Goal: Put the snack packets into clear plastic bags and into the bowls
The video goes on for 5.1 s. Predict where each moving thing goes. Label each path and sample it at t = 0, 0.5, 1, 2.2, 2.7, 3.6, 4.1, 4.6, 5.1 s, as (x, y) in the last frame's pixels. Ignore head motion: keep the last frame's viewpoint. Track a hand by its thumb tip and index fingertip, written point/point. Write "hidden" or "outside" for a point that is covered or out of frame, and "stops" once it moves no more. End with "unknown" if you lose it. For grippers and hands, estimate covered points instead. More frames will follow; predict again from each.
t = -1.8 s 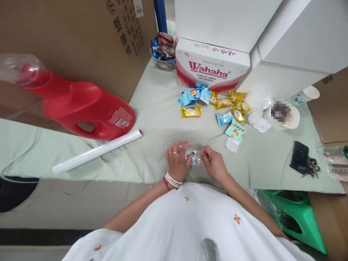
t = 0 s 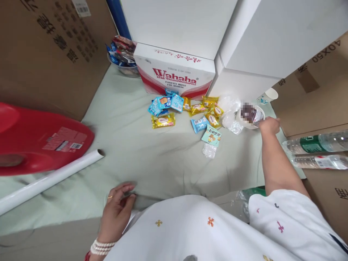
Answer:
clear plastic bag: (209, 151) (206, 152) (201, 153) (185, 161) (189, 156) (194, 158) (189, 153) (184, 161) (176, 167)
clear bowl of assorted snacks: (123, 57) (123, 57) (123, 57) (123, 57) (123, 57) (119, 74) (122, 111) stops
left hand: (134, 192)/(134, 188) (170, 169)/(173, 169) (187, 163)/(186, 163) (182, 164)/(183, 168) (149, 128)/(151, 133) (127, 93)/(130, 91) (169, 166)/(167, 172) (187, 160)/(183, 163) (177, 163)/(172, 166)
right hand: (263, 114)/(260, 117) (208, 155)/(207, 156) (201, 158)/(201, 157) (186, 161)/(186, 164) (196, 156)/(199, 161) (199, 156)/(200, 159) (196, 154)/(197, 160) (189, 162)/(188, 165) (184, 163)/(184, 164)

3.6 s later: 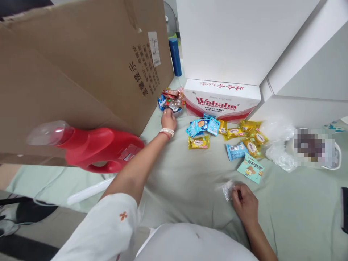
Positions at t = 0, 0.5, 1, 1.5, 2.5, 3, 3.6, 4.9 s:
clear plastic bag: (227, 190) (223, 184) (217, 194) (209, 200) (224, 186) (215, 190) (209, 181) (227, 189)
clear bowl of assorted snacks: (171, 102) (168, 132) stops
left hand: (174, 116)/(176, 114) (201, 197)/(199, 201) (221, 194)/(216, 195) (212, 197)/(205, 196) (209, 193)/(207, 191) (209, 179)/(204, 181) (204, 172)/(199, 175) (195, 186)/(188, 188)
right hand: (235, 189)/(234, 193) (232, 189)/(232, 195) (223, 198)/(222, 199) (219, 201)/(217, 198) (229, 193)/(225, 190) (233, 193)/(234, 196) (219, 184)/(220, 183) (238, 189)/(241, 191)

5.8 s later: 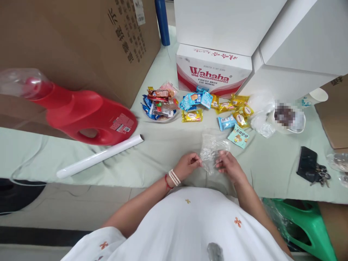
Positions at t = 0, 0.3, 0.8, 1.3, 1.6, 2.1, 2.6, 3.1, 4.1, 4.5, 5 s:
clear plastic bag: (212, 153) (212, 150) (208, 152) (204, 159) (203, 164) (204, 157) (210, 156) (203, 149) (206, 152) (200, 153) (200, 153)
light blue snack packet: (227, 122) (227, 122) (227, 122) (227, 122) (227, 122) (227, 122) (227, 122) (227, 122) (227, 122) (222, 120) (192, 152)
left hand: (205, 162)/(199, 164) (197, 155)/(191, 157) (197, 159)/(191, 162) (180, 158)/(175, 160) (184, 156)/(183, 158) (184, 149)/(183, 154) (195, 143)/(186, 152) (180, 138)/(181, 143) (181, 143)/(180, 138) (184, 169)/(186, 151) (177, 171)/(183, 154)
right hand: (219, 152)/(218, 153) (218, 162)/(217, 161) (218, 158)/(218, 161) (228, 163)/(227, 165) (221, 164)/(219, 156) (228, 145)/(223, 146) (222, 148)/(218, 147) (223, 139)/(221, 144) (234, 173)/(230, 165) (225, 125)/(223, 115) (196, 159)/(191, 145)

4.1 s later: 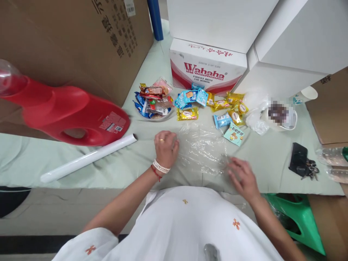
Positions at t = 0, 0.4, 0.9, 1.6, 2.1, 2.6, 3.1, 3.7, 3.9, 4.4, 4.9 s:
clear plastic bag: (202, 150) (196, 151) (196, 151) (192, 144) (191, 143) (190, 147) (193, 151) (201, 149) (196, 149) (206, 152) (250, 128)
light blue snack packet: (222, 120) (219, 119) (188, 151) (191, 150) (190, 150) (190, 149) (191, 150) (200, 150) (195, 149) (206, 152) (251, 128)
left hand: (177, 141)/(176, 137) (180, 169)/(182, 150) (173, 170)/(178, 153) (168, 152)/(170, 154) (175, 160)/(182, 154) (183, 154)/(190, 151) (178, 149)/(174, 149) (193, 150)/(197, 144) (194, 149)/(186, 138) (204, 160)/(203, 144) (167, 168)/(166, 163)
right hand: (230, 170)/(226, 163) (221, 123)/(219, 113) (192, 158)/(187, 144) (213, 154)/(209, 155) (196, 130)/(196, 117) (197, 150)/(188, 149) (199, 157)/(187, 156) (209, 148)/(209, 141) (206, 148)/(204, 147) (207, 152)/(203, 152) unknown

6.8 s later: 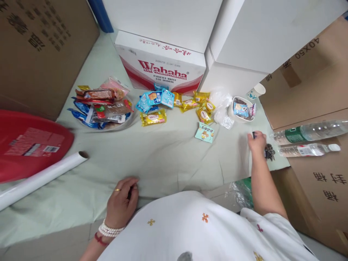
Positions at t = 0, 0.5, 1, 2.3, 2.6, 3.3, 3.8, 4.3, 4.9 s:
clear plastic bag: (226, 121) (228, 122) (185, 159) (175, 160) (171, 165) (172, 164) (172, 168) (173, 170) (173, 171)
left hand: (135, 187)/(139, 181) (129, 194)/(131, 190) (183, 162)/(179, 161) (157, 173)/(153, 175) (139, 153)/(142, 156) (139, 145)/(140, 143) (165, 159)/(163, 162) (168, 161)/(168, 162) (146, 162)/(145, 163)
right hand: (246, 134)/(252, 133) (230, 127)/(228, 129) (190, 164)/(186, 163) (195, 161)/(197, 165) (199, 176)/(201, 177) (172, 166)/(172, 170) (176, 162)/(177, 163) (180, 161)/(181, 161) (194, 154)/(196, 155)

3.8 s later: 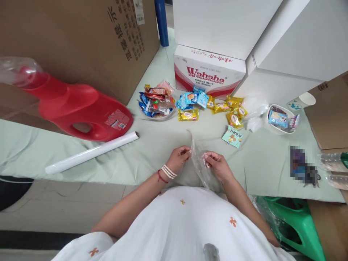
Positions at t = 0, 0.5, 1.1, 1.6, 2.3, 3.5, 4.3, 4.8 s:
clear plastic bag: (199, 160) (200, 161) (200, 163) (198, 164) (199, 160) (195, 160) (196, 144) (197, 147)
yellow snack packet: (188, 115) (188, 115) (188, 115) (188, 115) (188, 115) (199, 152) stops
mint green snack packet: (233, 136) (233, 136) (233, 136) (233, 136) (235, 135) (242, 128) stops
left hand: (194, 150)/(191, 153) (197, 153)/(197, 154) (180, 149)/(179, 150) (187, 155)/(187, 151) (173, 139)/(171, 134) (169, 168)/(178, 155) (168, 134)/(170, 129) (196, 154)/(199, 153)
right hand: (204, 155)/(203, 158) (207, 155)/(207, 156) (221, 153)/(222, 154) (207, 158)/(205, 152) (221, 139)/(222, 139) (205, 168)/(201, 155) (216, 136)/(214, 132) (203, 143)/(198, 143)

